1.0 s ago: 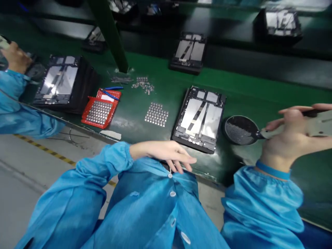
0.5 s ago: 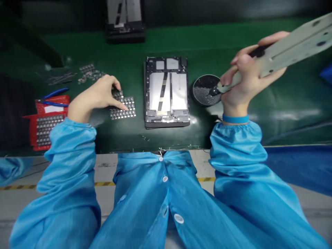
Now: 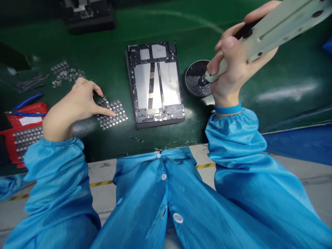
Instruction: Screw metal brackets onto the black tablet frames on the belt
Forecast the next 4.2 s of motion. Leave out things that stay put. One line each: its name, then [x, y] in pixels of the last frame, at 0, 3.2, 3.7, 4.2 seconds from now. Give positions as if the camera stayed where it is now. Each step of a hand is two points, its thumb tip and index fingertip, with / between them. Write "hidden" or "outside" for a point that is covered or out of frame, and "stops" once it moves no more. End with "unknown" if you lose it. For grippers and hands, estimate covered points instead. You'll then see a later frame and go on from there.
pale green electric screwdriver: [270, 35] [151, 67] [177, 55] [226, 33]
left hand: [116, 112]/[100, 97] [143, 108]/[136, 94] [143, 107]/[135, 96] [143, 109]/[136, 91]
right hand: [226, 35]/[235, 24] [97, 62]/[115, 31] unknown

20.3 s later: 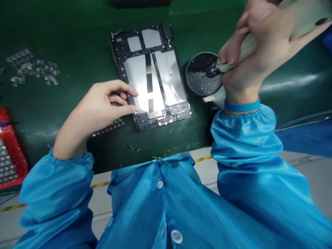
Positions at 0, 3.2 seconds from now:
left hand: [139, 110]/[137, 97] [156, 131]/[145, 97]
right hand: [262, 8]/outside outside

